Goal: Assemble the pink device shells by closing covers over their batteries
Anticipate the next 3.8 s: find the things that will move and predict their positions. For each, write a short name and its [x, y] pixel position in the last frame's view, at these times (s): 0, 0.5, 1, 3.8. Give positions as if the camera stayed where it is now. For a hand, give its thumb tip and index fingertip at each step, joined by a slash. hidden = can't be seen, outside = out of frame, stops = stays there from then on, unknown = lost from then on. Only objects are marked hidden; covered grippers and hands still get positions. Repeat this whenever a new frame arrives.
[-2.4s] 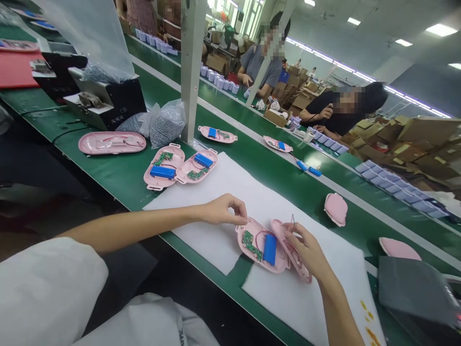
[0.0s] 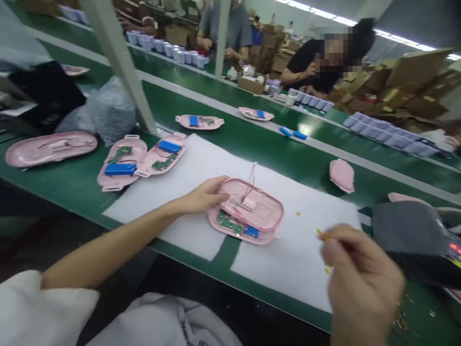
pink shell cover: [251, 203] [235, 199] [242, 200] [324, 171]
pink shell base with battery: [200, 122] [200, 122] [200, 122] [246, 162]
left hand: [232, 196]/[238, 190] [219, 196]/[228, 191] [218, 198]/[228, 189] [251, 160]/[245, 154]
right hand: [330, 234]/[327, 239] [227, 192]/[233, 198] [230, 189]/[247, 182] [318, 254]/[306, 243]

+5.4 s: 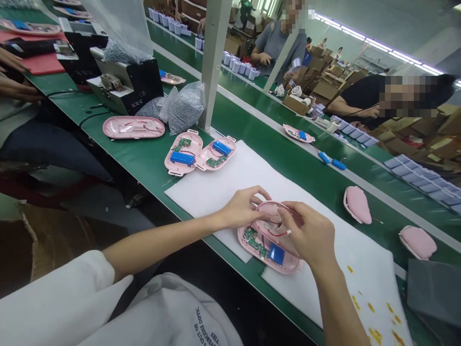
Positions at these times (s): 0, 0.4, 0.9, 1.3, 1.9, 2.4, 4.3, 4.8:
pink shell cover: [276, 221] [268, 215] hidden hidden [269, 211] [274, 215] [364, 196] [364, 196]
left hand: [276, 222]/[268, 202] [276, 215]/[266, 212] unknown
right hand: [281, 209]/[280, 210] [272, 213]/[278, 214] unknown

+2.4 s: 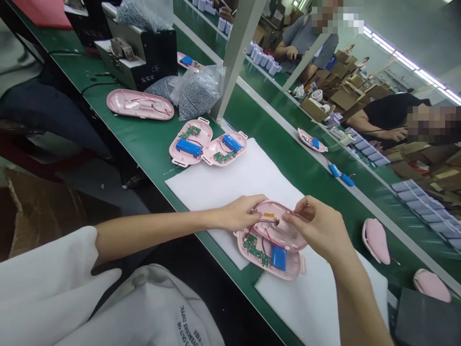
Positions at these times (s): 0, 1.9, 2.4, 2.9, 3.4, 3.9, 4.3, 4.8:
pink shell cover: [279, 224] [373, 218] stops
pink shell base with battery: [226, 149] hidden hidden hidden [285, 256] stops
pink shell cover: hidden hidden hidden [317, 267] [327, 259] [324, 273] [322, 247] [294, 223]

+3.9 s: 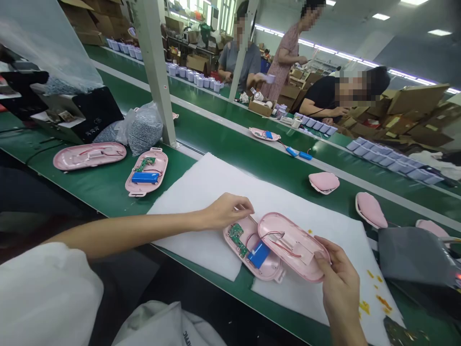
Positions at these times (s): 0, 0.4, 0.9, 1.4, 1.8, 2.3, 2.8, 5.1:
pink shell cover: [294, 246] [273, 223] [254, 212] [260, 213] [272, 215] [264, 213] [256, 212] hidden
left hand: [250, 214]/[254, 217] [244, 209]/[244, 200] [236, 207]/[242, 198] [252, 206]/[247, 204] [268, 209]/[267, 206] [254, 209]/[257, 207] [241, 210]/[250, 209] unknown
right hand: [314, 247]/[313, 239] [293, 225]/[293, 217] [245, 204]/[251, 204] [319, 221]/[314, 217] outside/[450, 305] [328, 228]/[325, 229] [251, 205]/[251, 209] unknown

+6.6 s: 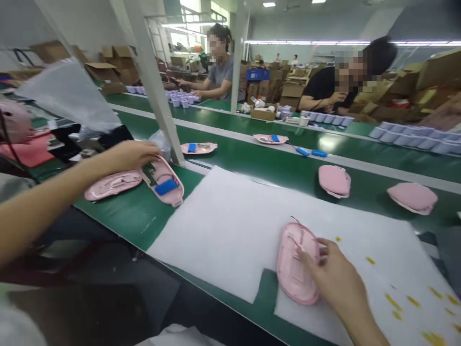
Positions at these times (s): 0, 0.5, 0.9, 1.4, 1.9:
pink shell base with battery: [163, 180] [270, 254] [269, 261] [273, 263] [273, 263]
pink shell cover: [299, 262] [331, 266] [303, 263] [273, 237] [273, 230]
left hand: [166, 146]/[163, 152] [253, 225]/[258, 226] [261, 233]/[261, 231] [259, 225]/[263, 225] [259, 222]/[257, 209]
right hand: [307, 251]/[318, 244] [340, 244]/[322, 229] [305, 241]/[287, 231] [288, 227]/[273, 216] [277, 215]/[271, 209]

